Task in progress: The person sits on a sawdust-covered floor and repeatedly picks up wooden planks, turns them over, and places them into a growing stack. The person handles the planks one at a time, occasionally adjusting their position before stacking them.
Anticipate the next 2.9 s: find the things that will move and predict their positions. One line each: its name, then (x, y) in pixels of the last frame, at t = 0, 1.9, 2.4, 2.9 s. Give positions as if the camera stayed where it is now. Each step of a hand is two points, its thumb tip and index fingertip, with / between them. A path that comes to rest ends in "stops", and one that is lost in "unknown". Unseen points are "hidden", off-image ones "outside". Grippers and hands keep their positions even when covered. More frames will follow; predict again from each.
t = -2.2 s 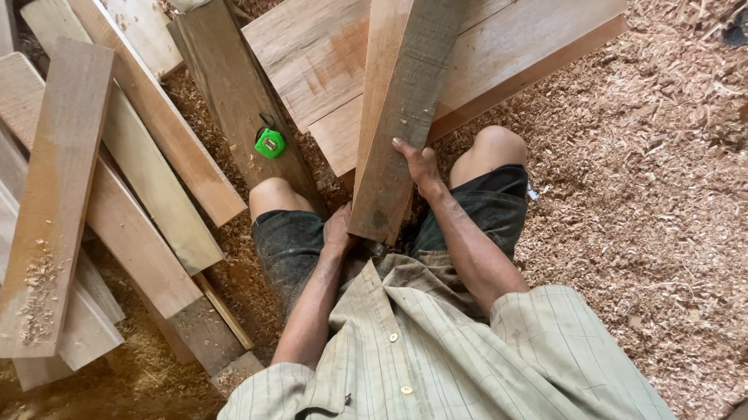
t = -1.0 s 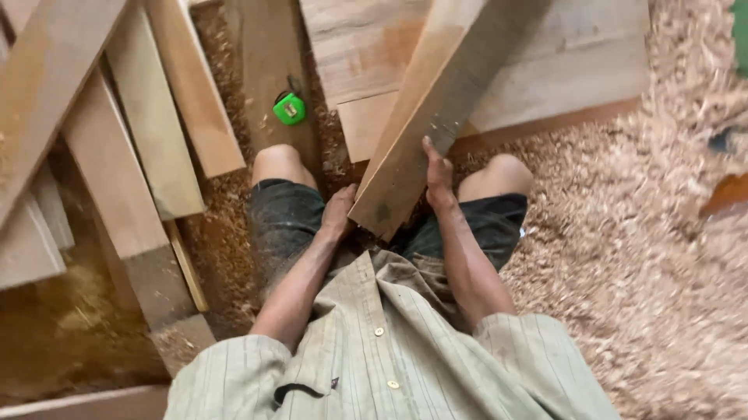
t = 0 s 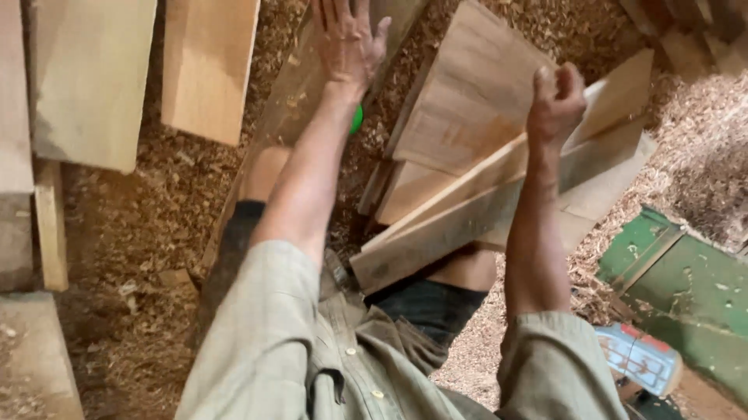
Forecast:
right hand: (547, 69)/(547, 83) outside unknown

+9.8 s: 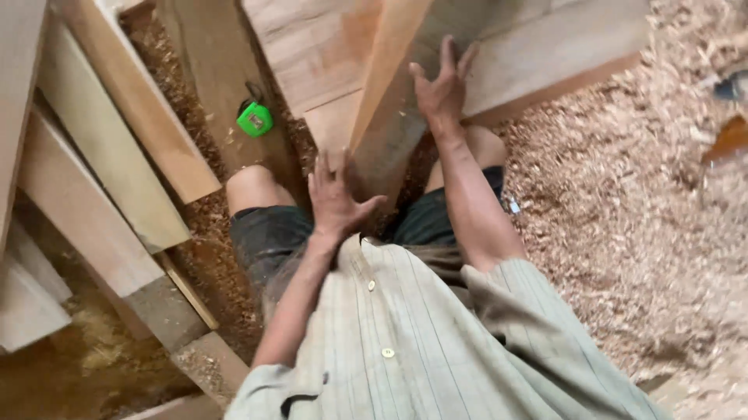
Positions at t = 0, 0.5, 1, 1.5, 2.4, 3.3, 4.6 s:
grey weathered plank: (423, 87) (406, 94) (403, 53) (322, 159) (151, 224) stops
light tan plank: (388, 64) (365, 85) (372, 29) (285, 136) (118, 248) stops
left hand: (380, 198)/(339, 147) (395, 191)/(370, 130) (360, 187)/(308, 124) (295, 306)/(225, 272) (239, 143)/(231, 130) unknown
right hand: (413, 67)/(450, 37) (477, 95)/(479, 88) (476, 89)/(478, 83) (338, 140)/(332, 130) (343, 64)/(363, 34) (336, 66)/(351, 35) (333, 68)/(350, 34)

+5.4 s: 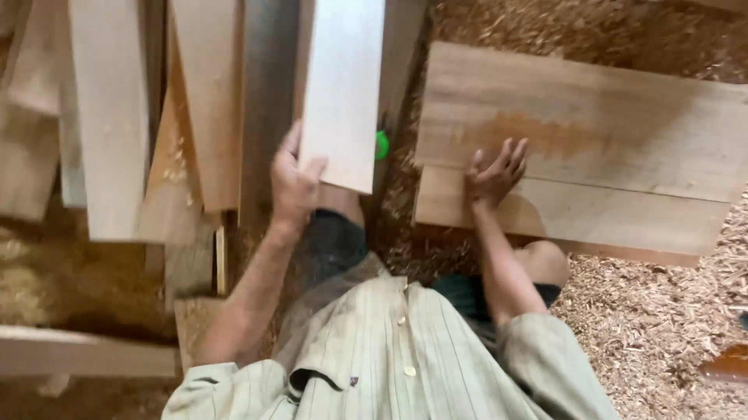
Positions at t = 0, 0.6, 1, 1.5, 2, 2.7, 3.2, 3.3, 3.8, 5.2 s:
pale smooth wide plank: (345, 82) (333, 200) (381, 211) (461, 171) (500, 129) stops
long narrow yellowish plank: (201, 327) (201, 327) (201, 327) (201, 327) (201, 327) (201, 327) outside outside (210, 397) (210, 397)
plank with orange stain: (172, 169) (172, 169) (172, 169) (172, 169) (172, 169) (172, 169) (172, 169) (172, 169) (172, 169) (240, 171)
left hand: (327, 158)/(306, 115) (297, 319)/(252, 281) (304, 293)/(299, 278) (339, 231)/(335, 219) (360, 236)/(357, 223) (236, 350)/(203, 346) (221, 344)/(180, 338) (208, 353)/(182, 340) (159, 296)/(138, 300) (250, 246)/(233, 245)
right hand: (477, 154)/(507, 140) (337, 210)/(342, 199) (412, 208)/(408, 193) (451, 204)/(449, 200) (478, 210)/(486, 208) (462, 235)/(457, 234) (458, 227)/(457, 225) (460, 223)/(461, 219) (434, 194)/(452, 184) (423, 209)/(451, 178)

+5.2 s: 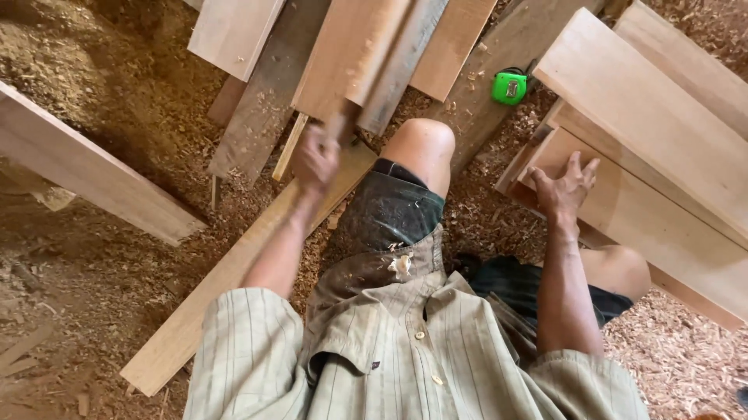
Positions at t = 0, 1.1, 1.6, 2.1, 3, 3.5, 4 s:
light tan plank: (331, 56) (330, 73) (368, 82) (395, 78) stops
plank with orange stain: (380, 47) (429, 68) stops
pale pinkish plank: (237, 29) (237, 29) (237, 29) (237, 29) (307, 56) (345, 77) (353, 66)
greyish plank with orange patch: hidden hidden hidden hidden (247, 35) (247, 35) (266, 25)
left hand: (337, 140)/(321, 130) (326, 119)/(296, 70) (353, 137)/(319, 109) (359, 158)/(343, 129) (286, 99)/(273, 79) (321, 153)/(313, 136) (259, 23)/(223, 34)

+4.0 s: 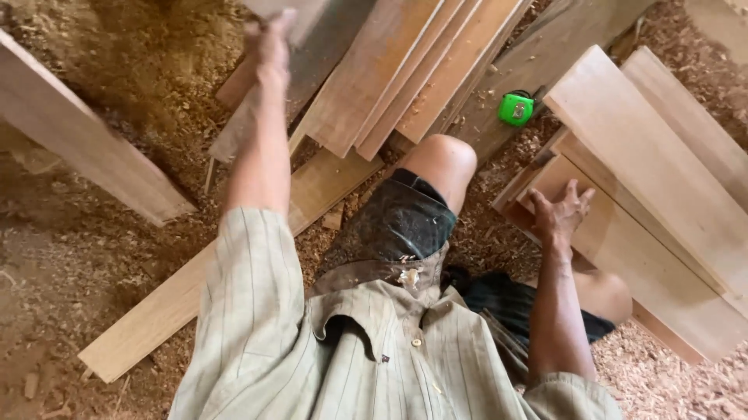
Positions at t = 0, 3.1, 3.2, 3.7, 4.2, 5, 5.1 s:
pale smooth wide plank: (654, 163) (677, 223) (670, 186) (652, 119) (682, 184) stops
greyish plank with orange patch: (292, 14) hidden hidden outside outside (381, 78) (370, 77)
left hand: (285, 11)/(245, 16) (557, 127)/(571, 119) (557, 117)/(560, 114) (623, 77)/(604, 51) (517, 100)/(521, 66) (415, 129)/(387, 73) (396, 126)/(362, 66)
right hand: (530, 196)/(574, 181) (481, 224)/(477, 220) (482, 228)/(480, 220) (487, 224)/(495, 207) (482, 225)/(491, 209) (468, 228)/(470, 204) (469, 229)/(471, 206)

